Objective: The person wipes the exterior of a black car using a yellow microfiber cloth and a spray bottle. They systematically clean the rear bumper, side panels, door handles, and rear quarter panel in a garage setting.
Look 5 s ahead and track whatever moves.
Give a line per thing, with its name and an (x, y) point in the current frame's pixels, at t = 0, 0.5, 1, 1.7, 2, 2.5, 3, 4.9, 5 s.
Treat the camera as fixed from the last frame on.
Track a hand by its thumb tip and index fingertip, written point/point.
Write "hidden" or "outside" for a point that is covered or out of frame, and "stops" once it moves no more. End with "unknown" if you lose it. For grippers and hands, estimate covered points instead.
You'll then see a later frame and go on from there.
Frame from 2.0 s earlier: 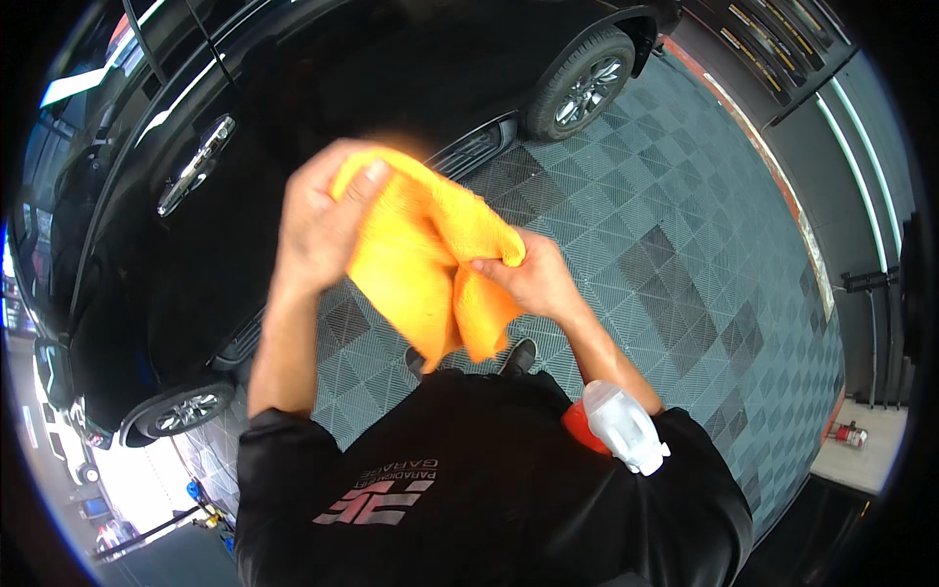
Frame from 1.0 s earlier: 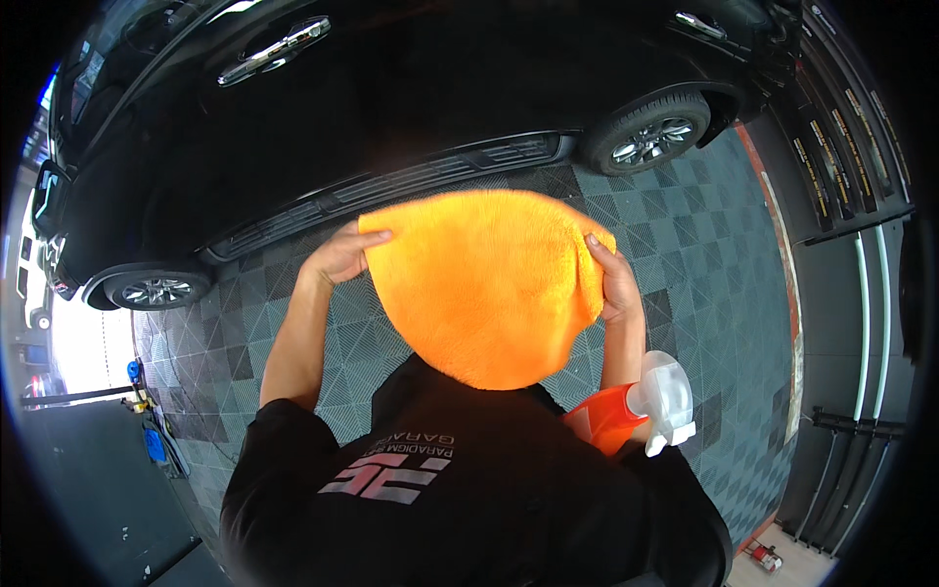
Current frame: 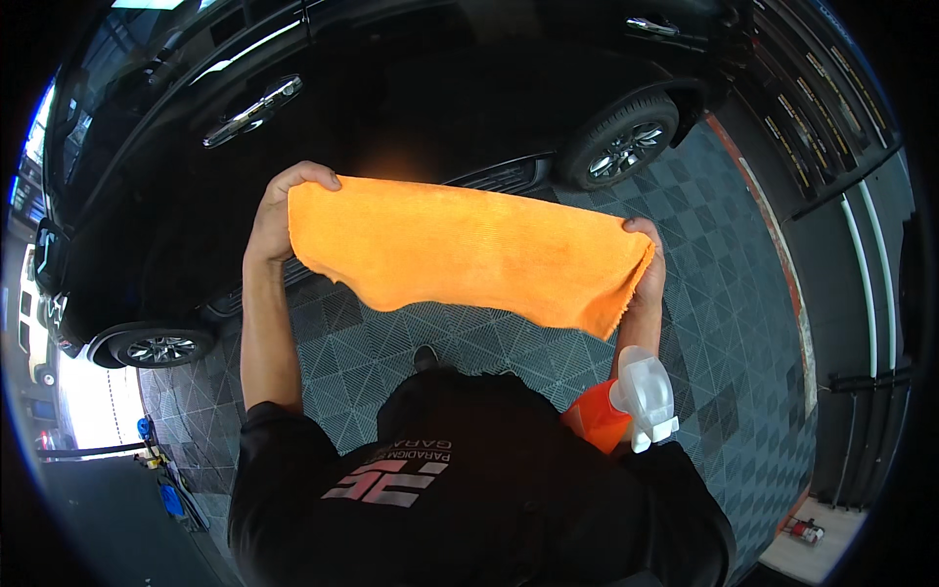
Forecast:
yellow microfiber cloth: (472, 249) (469, 216) (564, 243) (550, 219) (501, 229) (452, 160) (573, 33) outside outside
orange spray bottle with white trigger: (619, 408) (613, 405) (611, 414) (610, 379) (616, 371) (530, 293) (483, 170) (510, 130) (512, 128)
left hand: (326, 192)/(332, 186) (348, 177)/(355, 143) (461, 121)/(419, 69) (528, 130)/(519, 164) (543, 178)/(518, 185) (459, 152)/(470, 122) (476, 199)/(499, 163) (521, 135)/(507, 128) (522, 133)/(509, 126)
right hand: (634, 231)/(624, 223) (608, 220)/(623, 207) (762, 277)/(764, 240) (611, 203)/(577, 184) (544, 229)/(572, 149) (467, 148)/(449, 155) (561, 28)/(572, 26) outside outside

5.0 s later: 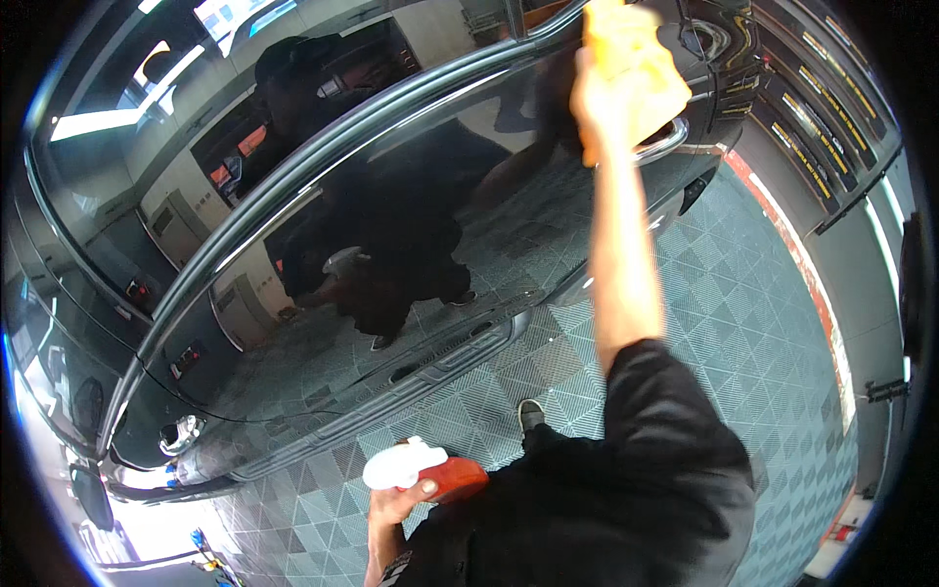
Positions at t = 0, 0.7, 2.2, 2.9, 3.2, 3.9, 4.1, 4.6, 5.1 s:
yellow microfiber cloth: (634, 73) (383, 155) (717, 33) (715, 67) (582, 60) (619, 65) (437, 161) (687, 66) (681, 61)
orange spray bottle with white trigger: (425, 471) (396, 470) (543, 358) (547, 373) (523, 409) (488, 461) (538, 423) (636, 355) (620, 376)
left hand: (435, 488)/(425, 455) (415, 486)/(418, 457) (569, 372)/(553, 352) (578, 380)/(563, 367) (551, 419)/(535, 402) (516, 470)/(504, 449) (566, 433)/(551, 413) (667, 356)/(650, 348) (648, 379)/(628, 365)
right hand: (548, 59)/(562, 47) (398, 160)/(419, 114) (681, 24)/(679, 15) (701, 57)/(710, 51) (530, 103)/(534, 82) (565, 91)/(568, 70) (446, 224)/(419, 191) (647, 86)/(654, 65) (657, 77)/(672, 43)

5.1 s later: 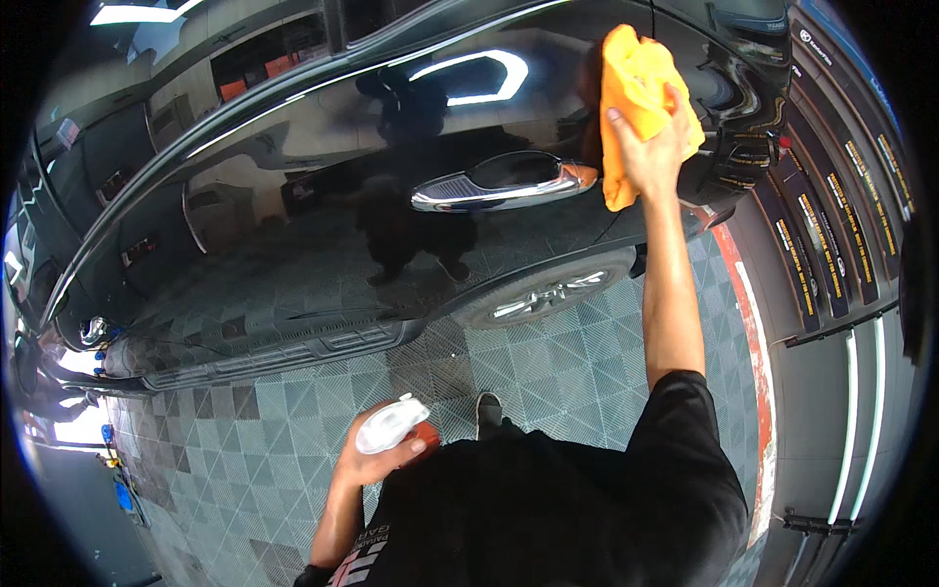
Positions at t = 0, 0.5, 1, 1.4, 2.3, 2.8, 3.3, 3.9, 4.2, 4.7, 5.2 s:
yellow microfiber cloth: (643, 103) (518, 83) (503, 76) (408, 114) (432, 465) (464, 536) (532, 483) (593, 455) (600, 450) (547, 467) (607, 316)
orange spray bottle with white trigger: (399, 430) (380, 432) (367, 441) (389, 442) (662, 490) (659, 509) (707, 438) (731, 377) (718, 383) (721, 397) (762, 385)
left hand: (426, 448)/(418, 423) (396, 448)/(390, 422) (381, 455)/(369, 422) (406, 450)/(393, 429) (650, 514)/(660, 477) (449, 543)/(443, 522) (497, 489)/(506, 465) (580, 432)/(574, 428) (613, 446)/(596, 427) (541, 468)/(535, 439) (752, 417)/(752, 365)
right hand: (599, 114)/(640, 78) (491, 64)/(510, 65) (489, 89)/(496, 64) (389, 143)/(399, 98) (434, 411)/(407, 423) (457, 544)/(433, 496) (538, 463)/(509, 447) (581, 431)/(588, 410) (545, 420)/(555, 397) (567, 444)/(513, 422) (642, 266)/(607, 273)

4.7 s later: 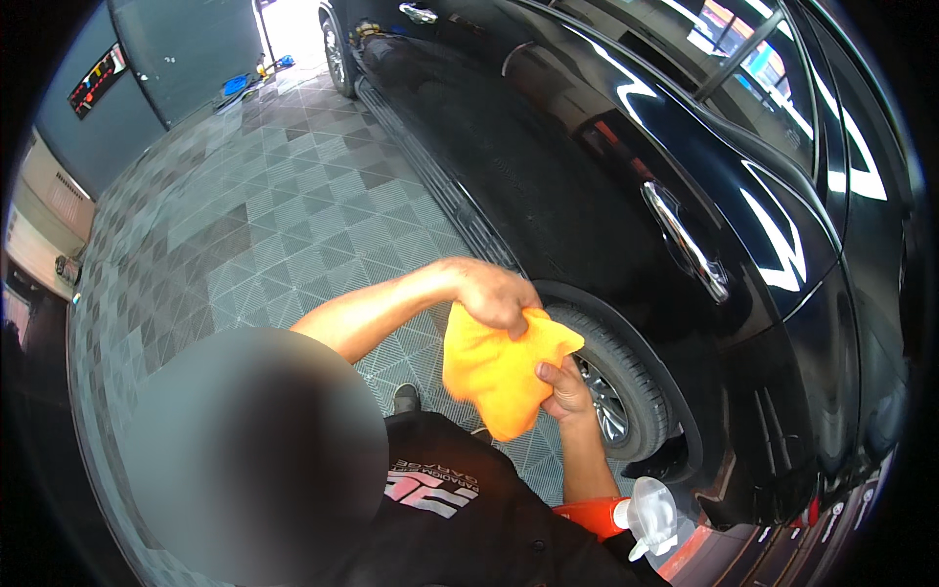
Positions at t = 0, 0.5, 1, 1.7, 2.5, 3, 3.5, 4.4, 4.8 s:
yellow microfiber cloth: (502, 367) (636, 380) (811, 368) (722, 227) (804, 307) (785, 274) (810, 300) (754, 243) (799, 303)
orange spray bottle with white trigger: (621, 517) (654, 547) (624, 470) (582, 317) (559, 297) (556, 293) (517, 288) (565, 312) (560, 299)
left hand: (515, 343)/(530, 341) (625, 551)/(662, 531) (596, 483)/(631, 461) (572, 312)/(584, 309) (553, 288)/(566, 275) (549, 282)/(559, 272) (508, 275)/(516, 257) (565, 304)/(571, 286) (555, 289)/(565, 273)
right hand: (536, 369)/(527, 329) (686, 387)/(668, 362) (790, 353)/(811, 356) (699, 225)/(730, 207) (769, 272)/(804, 276) (749, 237)/(778, 237) (776, 263)/(816, 274) (731, 234)/(760, 219) (774, 255)/(809, 264)

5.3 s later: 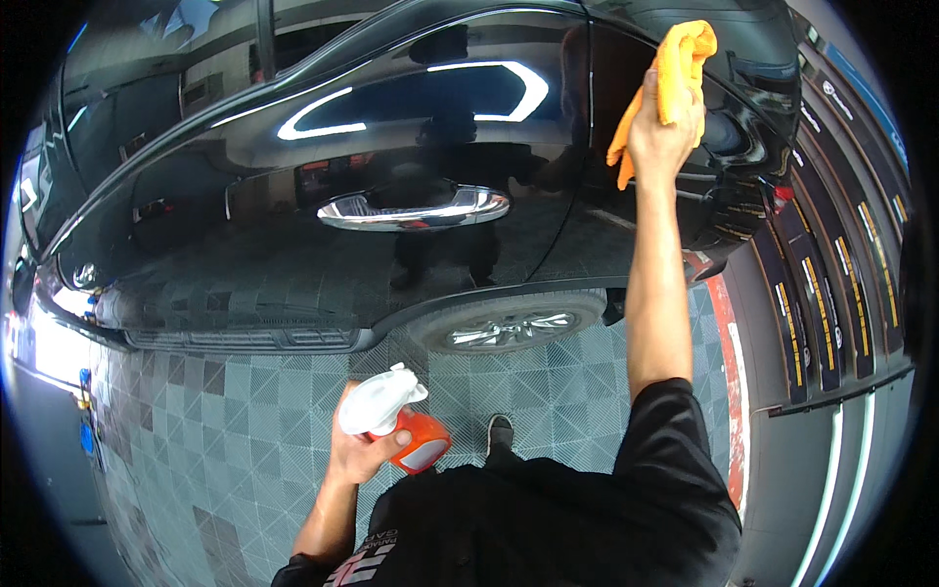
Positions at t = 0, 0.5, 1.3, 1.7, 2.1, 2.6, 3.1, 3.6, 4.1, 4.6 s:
yellow microfiber cloth: (671, 88) (410, 107) (599, 94) (605, 91) (341, 132) (493, 90) (429, 101) (589, 86) stops
orange spray bottle with white trigger: (398, 424) (364, 424) (365, 435) (359, 445) (337, 462) (350, 469) (397, 464) (371, 384) (389, 245) (398, 242)
left hand: (414, 438)/(389, 395) (369, 432)/(354, 386) (367, 447)/(349, 400) (356, 456)/(336, 412) (329, 464)/(307, 428) (348, 468)/(322, 431) (408, 467)/(376, 432) (394, 369)/(374, 309) (419, 172)/(423, 137) (433, 160)/(430, 149)
right hand: (600, 86)/(619, 69) (380, 148)/(387, 103) (534, 127)/(544, 90) (562, 113)/(578, 82) (321, 175)/(317, 125) (429, 99)/(456, 69) (394, 130)/(396, 102) (539, 98)/(566, 57) (553, 95)/(570, 62) (553, 98)/(570, 65)

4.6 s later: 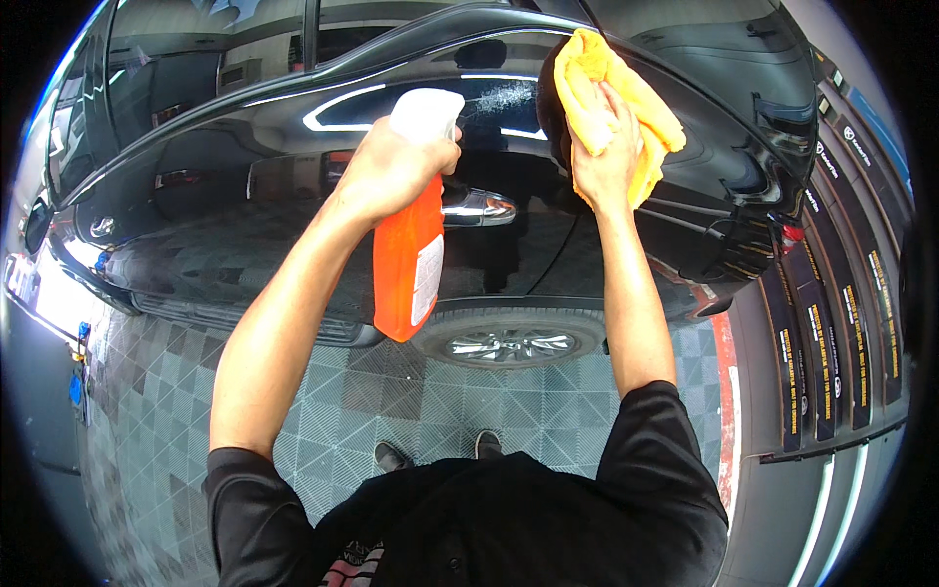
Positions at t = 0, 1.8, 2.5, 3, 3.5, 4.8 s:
yellow microfiber cloth: (618, 110) (599, 113) (541, 118) (609, 130) (488, 127) (593, 138)
orange spray bottle with white trigger: (411, 227) (307, 396) (311, 402) (300, 395) (320, 393) (378, 394)
left hand: (453, 155)/(452, 147) (307, 402)/(328, 354) (312, 408)/(329, 363) (306, 401)/(324, 352) (322, 401)/(342, 354) (381, 401)/(401, 355)
right hand: (576, 116)/(594, 87) (525, 98)/(551, 75) (518, 119)/(562, 90) (551, 120)/(600, 99) (439, 137)/(475, 94) (551, 168)/(566, 115)

